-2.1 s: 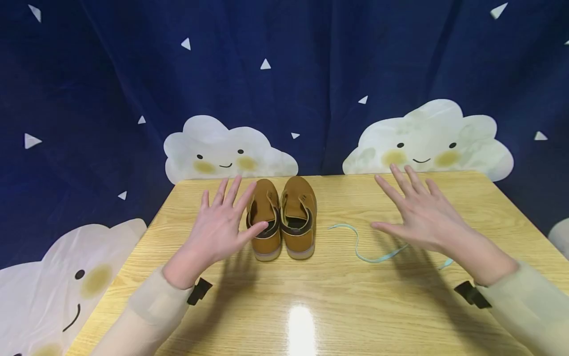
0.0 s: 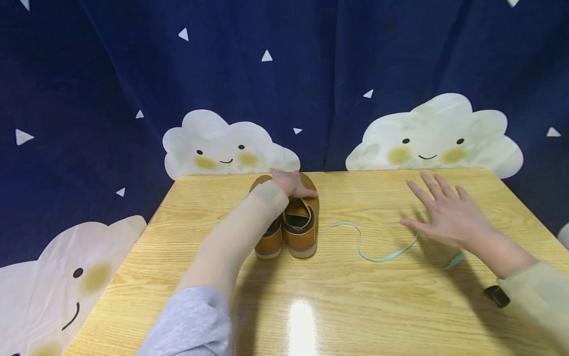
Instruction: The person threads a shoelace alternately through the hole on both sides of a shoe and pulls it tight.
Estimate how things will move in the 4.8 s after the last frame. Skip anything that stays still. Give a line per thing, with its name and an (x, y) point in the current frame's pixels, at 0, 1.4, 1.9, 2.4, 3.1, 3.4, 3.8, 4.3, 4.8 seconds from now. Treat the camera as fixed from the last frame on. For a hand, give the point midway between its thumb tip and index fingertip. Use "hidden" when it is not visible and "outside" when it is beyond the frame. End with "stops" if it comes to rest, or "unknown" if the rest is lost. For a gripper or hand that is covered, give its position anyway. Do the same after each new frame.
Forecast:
brown shoe: (300, 216) (329, 223) (343, 226) (351, 226) (345, 221) stops
left hand: (309, 184) (349, 209) (362, 221) (365, 223) (346, 211) (330, 206) (304, 194) (270, 188) unknown
right hand: (407, 201) (415, 196) (425, 195) (431, 191) (435, 211) (409, 227) (378, 236) (351, 244) (344, 255)

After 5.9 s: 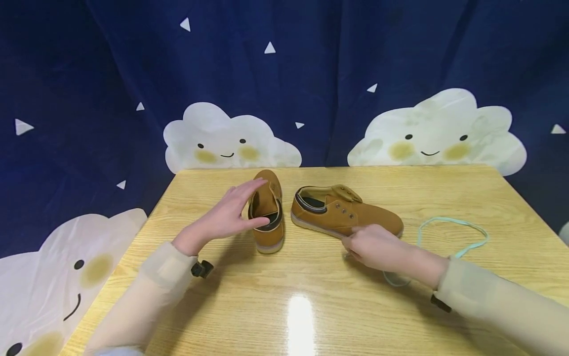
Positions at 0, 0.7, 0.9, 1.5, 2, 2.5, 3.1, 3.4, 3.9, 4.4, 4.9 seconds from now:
light blue shoelace: (421, 228) (416, 253) (418, 249) (423, 237) (425, 229) (425, 234) (423, 242) (420, 245) (414, 255) (412, 260) (422, 236)
left hand: (270, 199) (300, 198) unknown
right hand: (356, 252) (375, 230) (381, 222) (394, 201) (405, 186) (400, 190) (386, 203) (383, 207) (370, 219) (365, 226) (361, 228)

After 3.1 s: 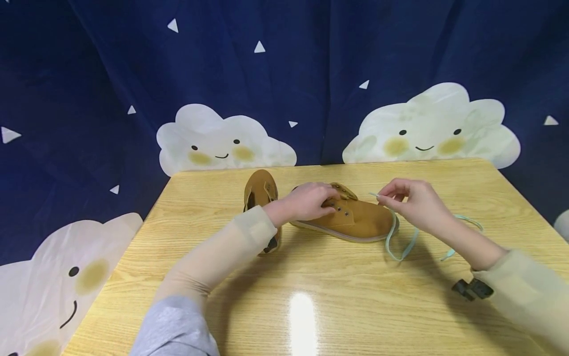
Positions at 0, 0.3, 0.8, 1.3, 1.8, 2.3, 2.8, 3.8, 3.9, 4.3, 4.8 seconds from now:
light blue shoelace: (414, 239) (413, 242) (407, 252) (405, 258) (415, 233) (414, 232) (415, 231) (416, 231) (417, 231) (417, 231) (405, 250)
right hand: (380, 200) (377, 204) (365, 216) (360, 224) (356, 226) (355, 224) (353, 222) (352, 218) (352, 216) (353, 216) (353, 209)

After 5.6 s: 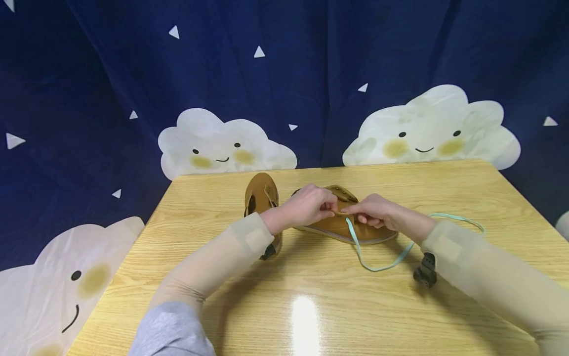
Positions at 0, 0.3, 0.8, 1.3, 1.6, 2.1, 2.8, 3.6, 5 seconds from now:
light blue shoelace: (407, 249) (407, 250) (400, 251) (392, 243) (382, 244) (369, 238) (355, 229) (366, 203) hidden
right hand: (354, 215) (348, 215) (354, 208) (367, 179) (381, 170) (402, 162) (436, 141) (493, 117) unknown

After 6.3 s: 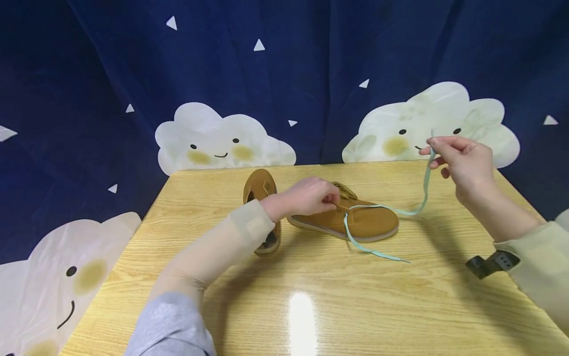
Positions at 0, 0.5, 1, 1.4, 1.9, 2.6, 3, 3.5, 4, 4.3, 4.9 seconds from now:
light blue shoelace: (394, 211) (392, 213) (390, 212) (390, 221) (388, 233) stops
left hand: (338, 207) (346, 187) stops
right hand: (429, 140) (396, 165) (376, 182) (372, 190) (368, 197) (360, 206) (358, 203) (357, 199) (359, 187) (354, 189) (352, 195)

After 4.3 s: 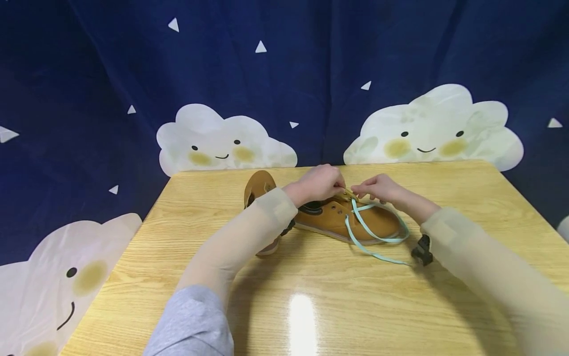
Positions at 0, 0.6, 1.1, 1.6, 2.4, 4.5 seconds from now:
light blue shoelace: (389, 238) (389, 238) (387, 235) (382, 222) (367, 207) (389, 184)
right hand: (355, 192) (353, 198) (354, 192) (365, 175) (398, 148) (522, 127)

